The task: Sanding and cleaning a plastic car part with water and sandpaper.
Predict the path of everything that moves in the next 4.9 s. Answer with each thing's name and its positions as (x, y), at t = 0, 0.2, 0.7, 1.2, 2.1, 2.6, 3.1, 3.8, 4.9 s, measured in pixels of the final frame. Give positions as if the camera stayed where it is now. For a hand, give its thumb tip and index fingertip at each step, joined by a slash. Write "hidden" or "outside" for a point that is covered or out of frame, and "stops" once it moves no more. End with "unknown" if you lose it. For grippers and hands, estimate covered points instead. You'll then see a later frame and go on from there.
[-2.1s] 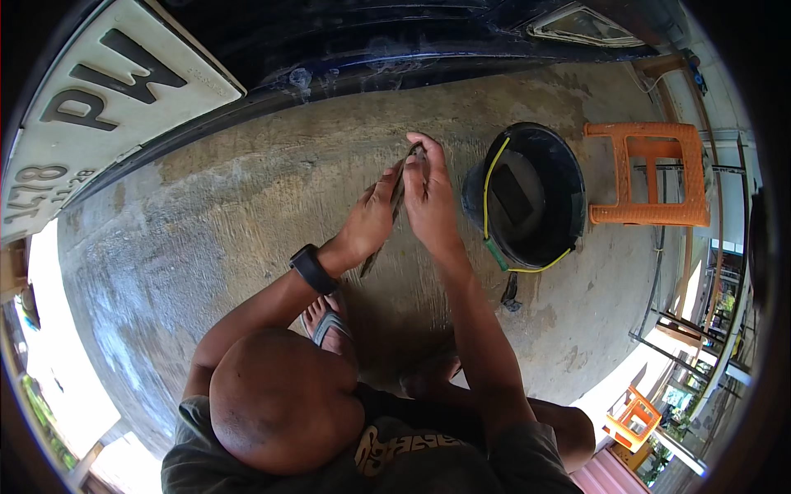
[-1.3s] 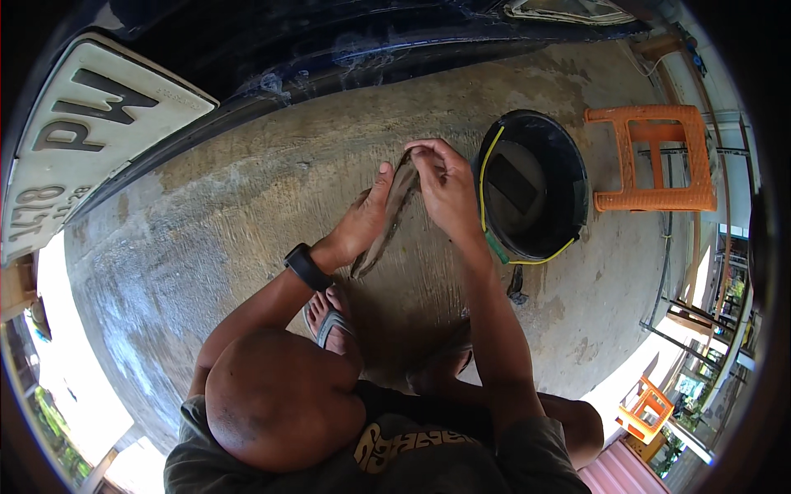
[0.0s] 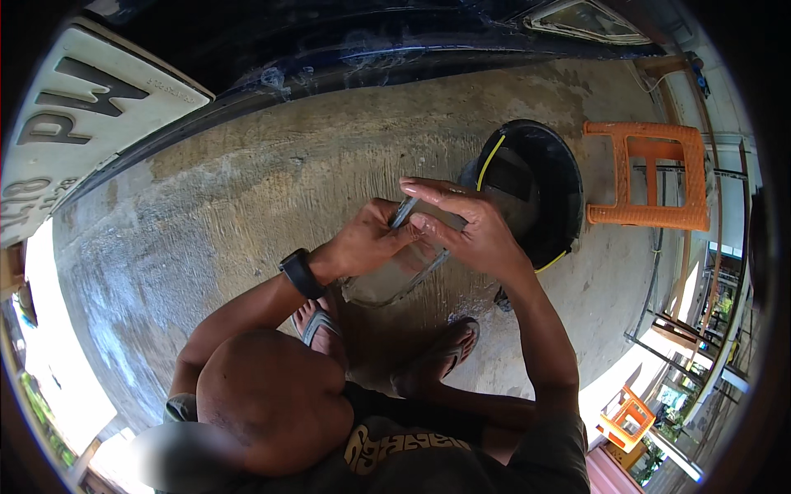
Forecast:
clear plastic lamp lens: (398, 256) (395, 234) (392, 221) (367, 182) (390, 189) (402, 181) (392, 182) (375, 173) (398, 207)
left hand: (425, 222)/(427, 232) (415, 205)/(418, 217) (411, 189)/(418, 200) (352, 141)/(369, 156) (362, 193)/(375, 163) (360, 158)/(396, 163) (350, 167)/(383, 170) (357, 185)/(367, 170) (383, 173)/(389, 183)
right hand: (424, 216)/(412, 187) (442, 216)/(437, 184) (424, 200)/(422, 165) (392, 214)/(404, 195) (492, 205)/(492, 205) (412, 176)/(429, 153) (385, 177)/(395, 154) (374, 189)/(375, 181) (432, 158)/(425, 152)

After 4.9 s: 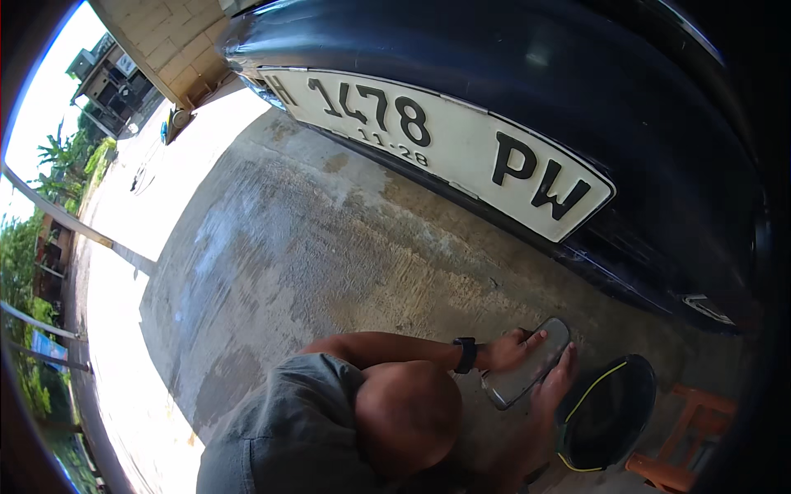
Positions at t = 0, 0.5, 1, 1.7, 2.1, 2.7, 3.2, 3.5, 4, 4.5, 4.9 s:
clear plastic lamp lens: (528, 363) (533, 344) (534, 359) (527, 359) (534, 345) (538, 362) (540, 330) (527, 351) (535, 361) (535, 362) (526, 364)
left hand: (541, 334)/(532, 343) (548, 309)/(536, 327) (550, 334)/(538, 339) (550, 345)/(544, 352) (545, 324)/(559, 332) (563, 312)/(572, 338) (548, 290)/(573, 310) (548, 302)/(559, 343) (558, 305)/(572, 351) (567, 349)/(562, 332) (565, 340)/(549, 329)
right hand: (574, 345)/(569, 338) (547, 365)/(550, 358) (563, 350)/(565, 344) (596, 362)/(574, 364) (579, 402)/(582, 398) (563, 328)/(587, 310) (521, 311)/(563, 294) (593, 319)/(588, 311) (590, 349)/(578, 341) (570, 365)/(570, 348) (572, 358)/(563, 364)

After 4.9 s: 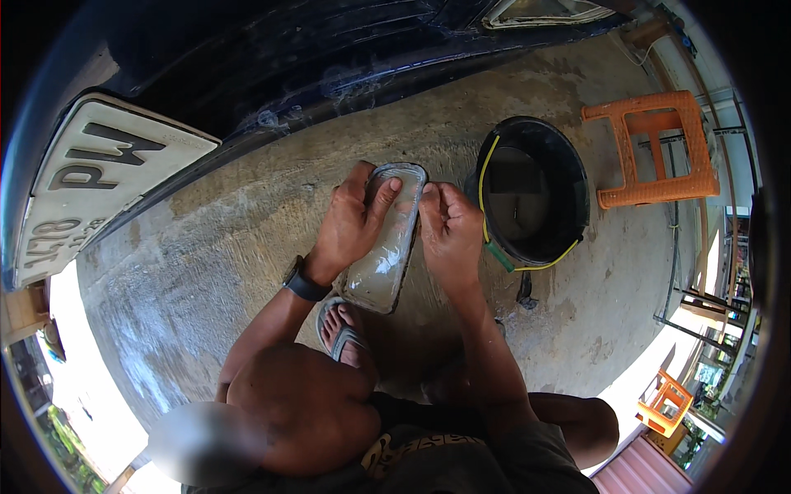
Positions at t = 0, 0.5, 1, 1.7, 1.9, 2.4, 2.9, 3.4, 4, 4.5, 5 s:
clear plastic lamp lens: (383, 238) (377, 235) (353, 198) (376, 202) (368, 209) (386, 213) (378, 206) (389, 215) (373, 213) (379, 218) (372, 219)
small folded black sandpaper: hidden hidden hidden hidden hidden (533, 199) (523, 196) (512, 192) (516, 204) (520, 198) (525, 191)
left hand: (398, 183)/(378, 184) (385, 178)/(369, 192) (336, 157)/(332, 158) (363, 166)/(386, 160) (356, 175)/(379, 169) (380, 180)/(400, 174) (349, 167)/(401, 182) (384, 187)/(404, 190) (324, 158)/(397, 170) (337, 159)/(405, 179) (343, 169)/(395, 184)
right hand: (425, 190)/(425, 202) (408, 205)/(405, 188) (390, 237)/(391, 204) (510, 219)/(514, 211) (500, 206)/(500, 201) (539, 196)/(534, 194) (505, 219)/(502, 203) (511, 197)/(510, 176) (514, 194)/(509, 198) (517, 200)/(518, 181) (549, 177)/(532, 164)

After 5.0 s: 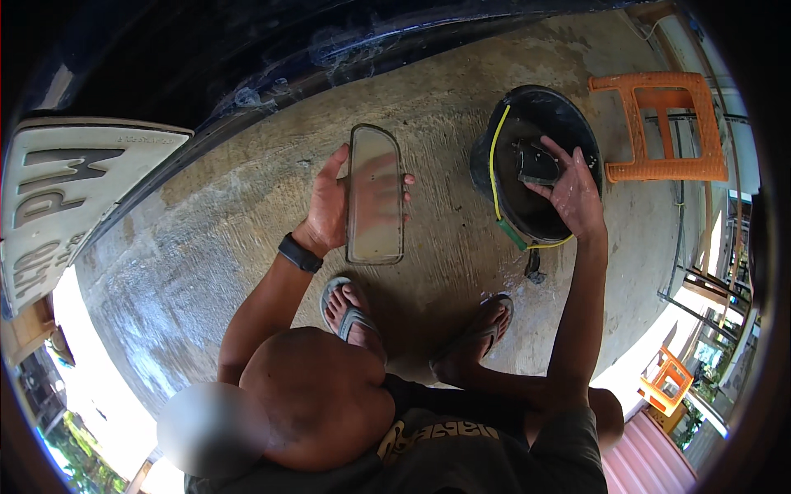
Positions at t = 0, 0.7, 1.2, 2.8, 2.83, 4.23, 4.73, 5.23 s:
clear plastic lamp lens: (376, 195) (362, 205) (348, 197) (368, 220) (378, 215) (482, 311) (472, 334) (471, 331)
small folded black sandpaper: (538, 164) (363, 161) (353, 233) (441, 196) (453, 192) (525, 314) (497, 331) (489, 329)
left hand: (342, 143)/(399, 157) (327, 151)/(379, 149) (321, 166)/(371, 170) (338, 165)/(396, 155) (340, 169)/(395, 156) (476, 312)/(477, 319) (483, 314)/(483, 341) (485, 309)/(486, 332)
right hand: (564, 152)/(544, 137) (354, 193)/(358, 161) (331, 278)/(340, 236) (407, 209)/(435, 188) (417, 205)/(446, 184) (524, 326)/(529, 317) (488, 337)/(500, 324) (482, 338)/(489, 329)

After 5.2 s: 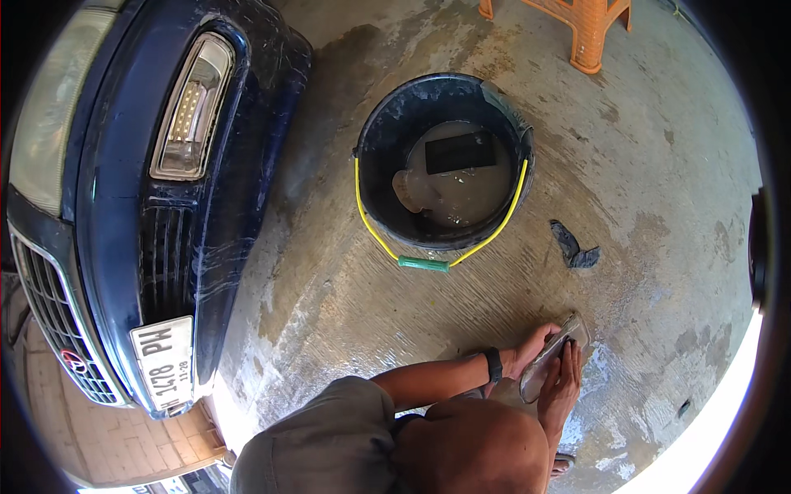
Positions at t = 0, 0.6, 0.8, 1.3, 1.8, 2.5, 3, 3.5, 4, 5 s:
clear plastic lamp lens: (552, 357) (567, 335) (548, 342) (558, 350) (556, 362) (559, 364) (561, 353) (559, 361) (562, 357) (559, 364)
small folded black sandpaper: (567, 347) (560, 349) (543, 357) (544, 368) (583, 335) (586, 331) (552, 367) (587, 352) (567, 367) (591, 357)
left hand: (561, 324)/(572, 349) (572, 292)/(588, 328) (552, 306)/(572, 336) (531, 345)/(548, 365) (549, 347)/(571, 366) (553, 346)/(573, 364) (549, 352)/(566, 367) (551, 346)/(571, 371) stops
right hand: (559, 361)/(570, 346) (549, 364)/(566, 342) (525, 370)/(548, 351) (526, 376)/(549, 359) (553, 352)/(577, 337) (567, 343)/(584, 326) (540, 375)/(561, 356) (565, 362)/(587, 347) (546, 375)/(570, 363) (554, 363)/(579, 354)

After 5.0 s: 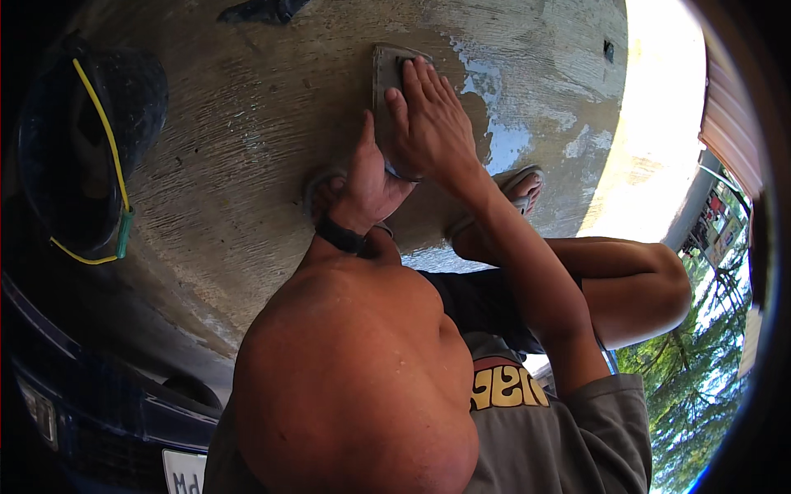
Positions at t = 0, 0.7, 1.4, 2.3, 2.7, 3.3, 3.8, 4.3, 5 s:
clear plastic lamp lens: (397, 109) (399, 113) (398, 105) (396, 100) (399, 103) (395, 30) (398, 24) (342, 30) outside
small folded black sandpaper: (414, 70) (388, 68) (382, 83) (406, 78) (418, 72) (367, 96) (367, 96) (376, 101) (67, 135)
left hand: (353, 112)/(409, 108) (369, 114)/(424, 102) (356, 112)/(407, 103) (370, 119)/(416, 119) (366, 107)/(411, 103) (371, 95)/(368, 93) (367, 31)/(354, 20) (328, 37)/(307, 33) (397, 32)/outside
right hand: (378, 118)/(402, 81) (341, 148)/(388, 77) (342, 145)/(378, 74) (363, 142)/(410, 81) (370, 127)/(420, 74) (415, 90)/(438, 76) (422, 17)/(418, 34) (394, 101)/(409, 87) (133, 91)/(117, 82)

